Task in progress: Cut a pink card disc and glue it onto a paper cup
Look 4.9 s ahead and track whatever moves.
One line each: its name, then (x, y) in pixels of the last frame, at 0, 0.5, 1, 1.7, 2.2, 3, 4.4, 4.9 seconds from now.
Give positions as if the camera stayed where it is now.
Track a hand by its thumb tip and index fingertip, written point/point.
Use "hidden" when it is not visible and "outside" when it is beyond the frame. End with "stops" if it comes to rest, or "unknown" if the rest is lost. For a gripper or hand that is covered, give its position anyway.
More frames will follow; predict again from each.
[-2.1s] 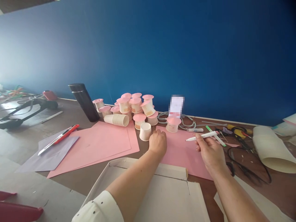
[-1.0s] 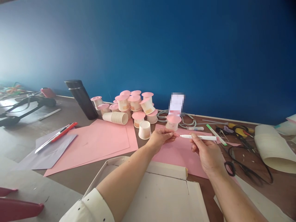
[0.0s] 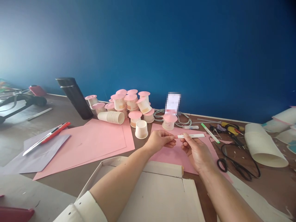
white marker with red cap: (191, 136) (198, 134) (199, 134) (186, 136) (181, 139) (176, 146) (220, 141) (220, 141)
pink card sheet: (176, 154) (176, 154) (176, 154) (176, 153) (178, 154) (187, 139) (185, 149) (189, 145)
black-handled scissors: (224, 163) (224, 163) (224, 163) (224, 163) (224, 163) (224, 163) hidden (238, 161)
left hand: (177, 136)/(175, 137) (165, 127)/(162, 123) (148, 129)/(139, 120) (175, 143)/(171, 138) (170, 146)/(165, 152) (179, 169)/(162, 166) (156, 149)/(152, 146) (159, 150)/(154, 145)
right hand: (183, 133)/(183, 136) (192, 129)/(194, 135) (195, 127)/(197, 133) (183, 132)/(182, 138) (177, 135)/(178, 143) (171, 140)/(175, 149) unknown

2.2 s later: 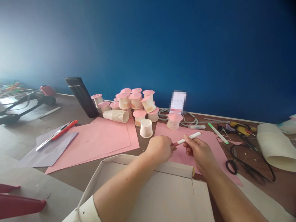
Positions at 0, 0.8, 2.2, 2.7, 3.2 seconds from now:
white marker with red cap: (187, 139) (181, 145) (224, 140) stops
pink card sheet: (185, 154) (195, 139) (193, 149) (197, 145) (191, 147)
black-handled scissors: (233, 165) (233, 165) hidden (250, 163) (276, 152)
left hand: (175, 146)/(170, 152) (185, 169)/(168, 166) (161, 149)/(156, 146) (164, 149)/(159, 144) (165, 147)/(159, 143)
right hand: (183, 134)/(184, 143) (177, 140)/(181, 149) unknown

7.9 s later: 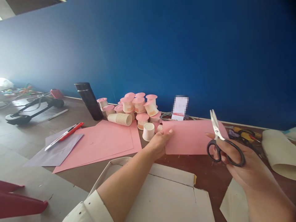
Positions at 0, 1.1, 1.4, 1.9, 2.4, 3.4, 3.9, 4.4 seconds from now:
pink card sheet: (192, 137) (178, 110) (180, 112) (180, 112) (180, 112) (179, 113) (177, 115) (179, 117)
black-handled scissors: (220, 142) (182, 152) stops
left hand: (175, 129)/(178, 129) (157, 118)/(160, 113) (159, 119)/(162, 114) (159, 119)/(161, 114) (159, 119)/(161, 115) (159, 119)/(160, 115) (158, 120)/(158, 117) (176, 131)/(172, 124)
right hand: (216, 138)/(207, 135) (173, 153)/(173, 149) (174, 151)/(174, 148) stops

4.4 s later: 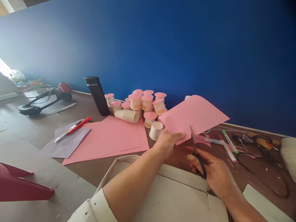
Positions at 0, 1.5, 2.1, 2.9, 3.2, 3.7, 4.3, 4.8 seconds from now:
pink card sheet: (193, 117) (202, 121) (204, 122) (206, 123) (208, 124) (209, 126) (208, 129) (210, 134)
left hand: (189, 132)/(184, 124) (192, 134)/(187, 129) (192, 134)/(187, 127) (190, 134)/(186, 129) (191, 133)/(185, 131) (189, 133)/(183, 127) (189, 132)/(182, 128) (191, 137)/(186, 131)

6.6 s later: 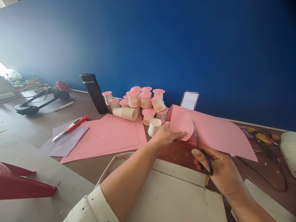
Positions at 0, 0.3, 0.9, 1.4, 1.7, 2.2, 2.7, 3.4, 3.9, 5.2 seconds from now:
black-handled scissors: (200, 149) (200, 149) (199, 144) (202, 141) (197, 142) (197, 143) (198, 143) stops
left hand: (189, 132)/(183, 128) (188, 132)/(182, 127) (188, 127)/(184, 125) (198, 127)/(194, 132) (195, 126)/(190, 132) (192, 128)/(190, 133) (191, 129)/(189, 134) (191, 129)/(190, 135) (190, 129)/(185, 134) (190, 129)/(185, 133)
right hand: (191, 150)/(187, 144) (191, 151)/(187, 144) (191, 145)/(188, 142) (193, 140)/(192, 144) (188, 143)/(187, 142) (187, 144)/(187, 137) (190, 142)/(186, 140) (191, 142)/(187, 137) (193, 143)/(195, 156) (194, 143)/(197, 156)

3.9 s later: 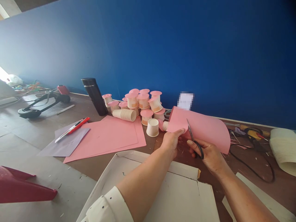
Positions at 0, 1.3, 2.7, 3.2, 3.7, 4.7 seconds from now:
right hand: (187, 140)/(190, 152) (188, 140)/(192, 152) (185, 141)/(182, 144) (186, 141)/(189, 152) (186, 141)/(189, 152) (184, 142)/(187, 150)

